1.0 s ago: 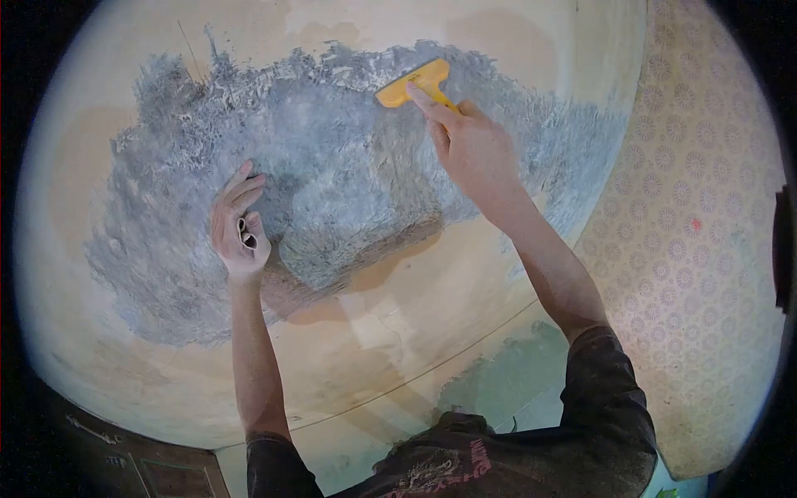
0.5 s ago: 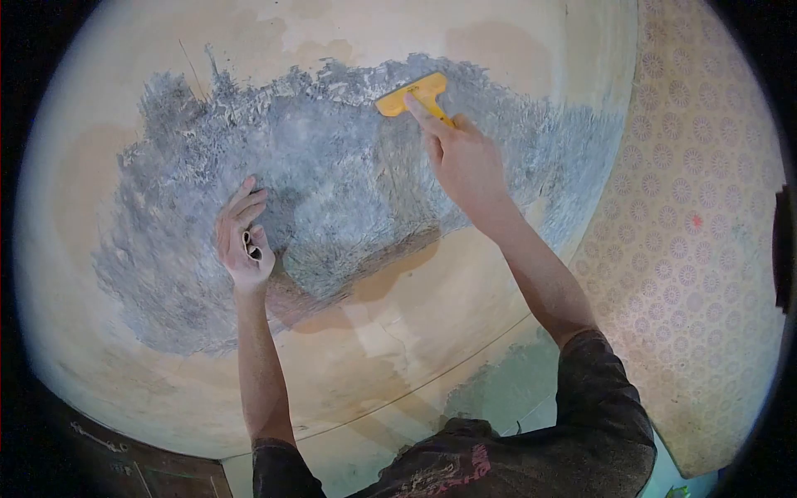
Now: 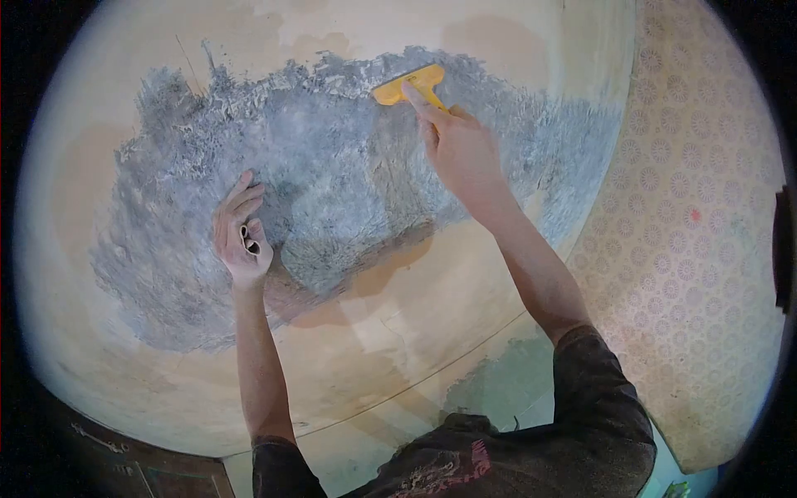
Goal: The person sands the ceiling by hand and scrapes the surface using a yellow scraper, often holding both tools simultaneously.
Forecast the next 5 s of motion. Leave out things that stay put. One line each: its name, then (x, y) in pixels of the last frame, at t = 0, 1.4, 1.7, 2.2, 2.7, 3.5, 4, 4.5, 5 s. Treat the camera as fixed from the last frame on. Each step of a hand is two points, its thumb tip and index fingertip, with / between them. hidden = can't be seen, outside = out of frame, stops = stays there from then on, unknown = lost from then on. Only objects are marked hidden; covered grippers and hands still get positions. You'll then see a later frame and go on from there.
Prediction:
yellow scraper: (418, 91) (427, 379) (428, 355) (425, 312) (401, 143) (388, 102) (389, 98) (388, 93) (385, 93)
folded sandpaper: (249, 239) (403, 407) (410, 379) (402, 335) (364, 209) (376, 125) (383, 122) (384, 114) (380, 115)
left hand: (253, 210)/(258, 200) (412, 397)/(415, 404) (421, 369)/(427, 374) (421, 317)/(424, 328) (372, 190)/(365, 175) (363, 131)/(374, 89) (374, 135)/(380, 90) (373, 126)/(377, 86) (369, 122)/(373, 82)
right hand: (426, 125)/(411, 91) (436, 391)/(440, 382) (437, 366)/(434, 367) (438, 337)/(439, 326) (415, 194)/(418, 144) (387, 142)/(390, 128) (387, 139)/(394, 130) (386, 137)/(391, 126) (381, 135)/(386, 128)

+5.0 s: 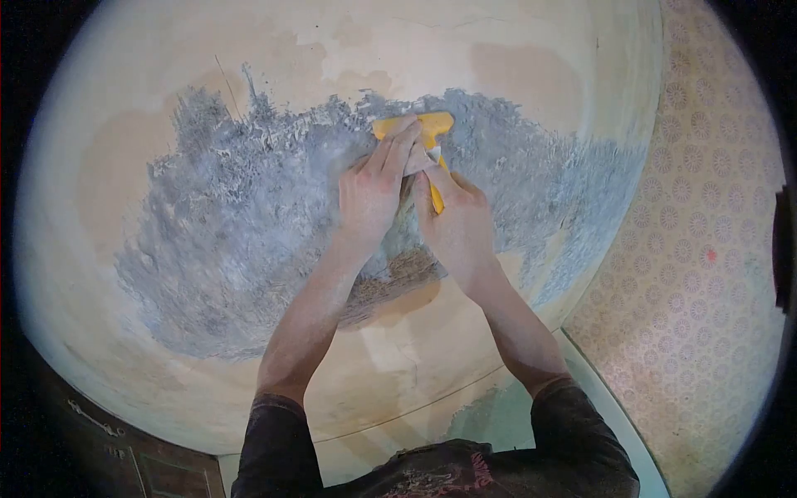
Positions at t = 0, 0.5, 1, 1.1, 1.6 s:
yellow scraper: (425, 138) (426, 145) (440, 130) (442, 134) (451, 131)
folded sandpaper: (418, 159) (418, 166) (432, 147) (434, 150) (443, 147)
left hand: (407, 165)/(414, 127) (408, 168)/(418, 129) (417, 155)/(431, 119) (421, 154)/(436, 118) (427, 150)/(439, 113)
right hand: (419, 182)/(424, 174) (421, 186)/(425, 175) (435, 171)/(440, 168) (436, 171)/(442, 167) (444, 165)/(451, 163)

